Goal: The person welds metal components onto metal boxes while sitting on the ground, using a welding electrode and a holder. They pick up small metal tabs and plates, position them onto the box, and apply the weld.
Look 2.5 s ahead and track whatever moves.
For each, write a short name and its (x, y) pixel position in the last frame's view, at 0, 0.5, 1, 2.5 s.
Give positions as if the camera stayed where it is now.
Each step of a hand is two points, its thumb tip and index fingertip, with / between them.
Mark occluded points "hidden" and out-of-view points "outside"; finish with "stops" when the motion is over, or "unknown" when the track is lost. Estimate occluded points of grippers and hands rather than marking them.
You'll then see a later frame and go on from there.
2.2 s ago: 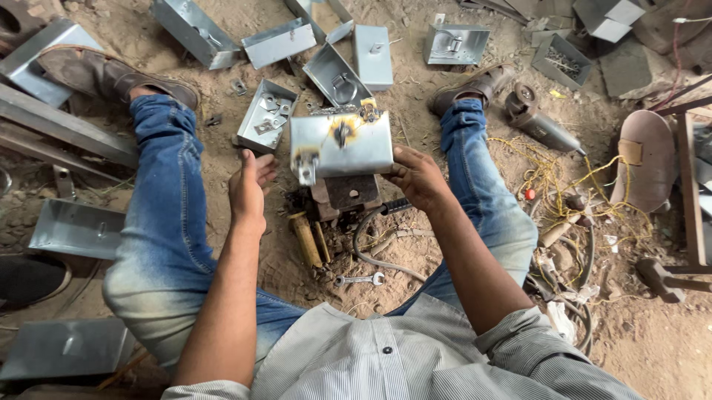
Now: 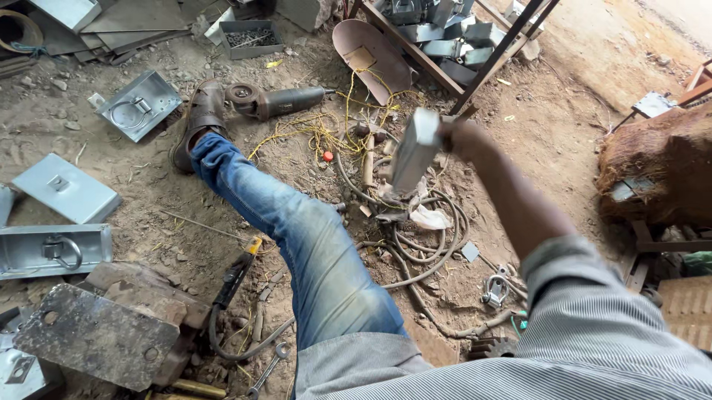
galvanized metal box with welded tabs: (415, 151) (456, 57) (456, 57) hidden
right hand: (440, 126)/(439, 131) (382, 168)/(379, 163) (261, 256)/(252, 250) (235, 242)/(234, 239)

